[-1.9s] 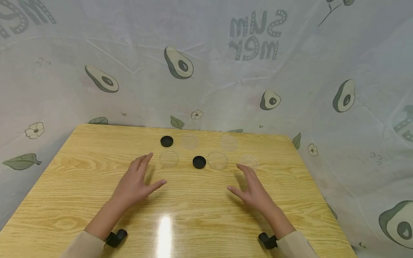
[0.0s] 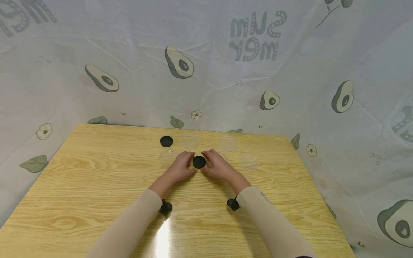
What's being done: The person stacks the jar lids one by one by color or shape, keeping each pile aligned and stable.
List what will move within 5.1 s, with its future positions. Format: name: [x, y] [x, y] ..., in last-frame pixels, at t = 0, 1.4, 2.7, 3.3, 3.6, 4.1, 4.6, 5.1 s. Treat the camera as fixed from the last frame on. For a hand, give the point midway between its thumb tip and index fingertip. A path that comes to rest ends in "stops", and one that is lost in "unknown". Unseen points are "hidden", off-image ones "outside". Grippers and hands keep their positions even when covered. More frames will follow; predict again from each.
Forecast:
black jar lid: [199, 162] [199, 162] [192, 166] [178, 177] [172, 184] [167, 190] stops
left hand: [200, 162] [200, 163] [194, 168] [180, 179] [174, 186] [170, 192] stops
right hand: [205, 161] [203, 162] [196, 166] [182, 178] [176, 185] [170, 190] stops

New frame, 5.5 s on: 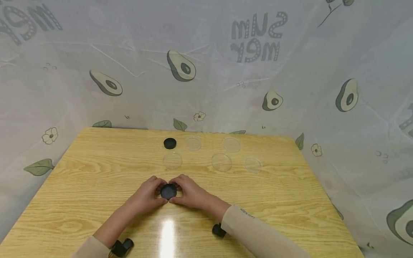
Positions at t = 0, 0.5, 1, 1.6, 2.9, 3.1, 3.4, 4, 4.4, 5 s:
black jar lid: [170, 143] [170, 143] [170, 143] [170, 143] [172, 143] [172, 143] [171, 143] [169, 142] [170, 147] [168, 167]
left hand: [172, 194] [168, 187] [160, 156] [167, 145] [174, 142] [174, 142] [174, 143] [172, 143] [172, 148] [170, 169]

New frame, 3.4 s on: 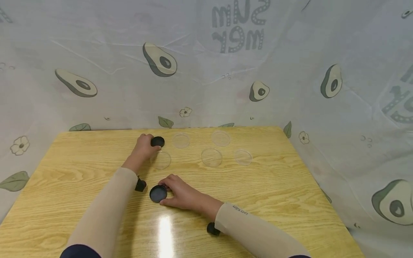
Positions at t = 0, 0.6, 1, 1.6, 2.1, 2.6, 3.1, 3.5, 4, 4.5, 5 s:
black jar lid: [157, 143] [155, 142] [156, 147] [155, 169] [153, 186] [157, 191] stops
left hand: [160, 142] [159, 143] [159, 148] [158, 171] [156, 188] [159, 193] stops

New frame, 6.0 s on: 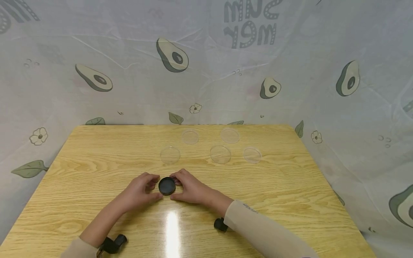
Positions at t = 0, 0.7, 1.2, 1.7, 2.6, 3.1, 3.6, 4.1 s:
clear jar lid: [170, 156] [170, 156] [170, 156] [170, 156] [171, 155] [172, 155] [182, 158] [195, 165]
left hand: [165, 187] [159, 162] [166, 155] [170, 154] [171, 155] [173, 155] [183, 157] [195, 165]
right hand: [173, 187] [189, 168] [187, 157] [181, 155] [179, 156] [180, 155] [190, 159] [203, 166]

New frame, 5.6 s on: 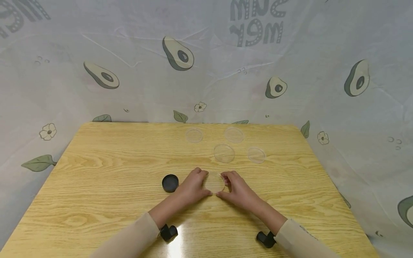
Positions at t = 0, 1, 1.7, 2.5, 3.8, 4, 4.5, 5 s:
left hand: [215, 183] [215, 185] [206, 147] [198, 135] [197, 139] [197, 140] [200, 134] [205, 132]

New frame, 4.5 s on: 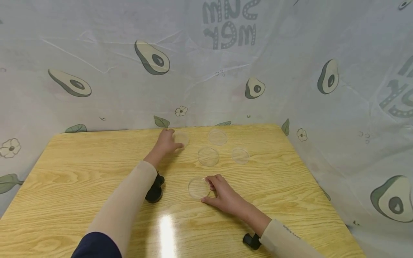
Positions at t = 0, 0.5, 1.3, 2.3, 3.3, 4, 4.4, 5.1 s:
clear jar lid: [181, 139] [184, 137] [190, 150] [193, 183] [198, 186] stops
left hand: [183, 138] [187, 136] [193, 151] [196, 181] [201, 186] stops

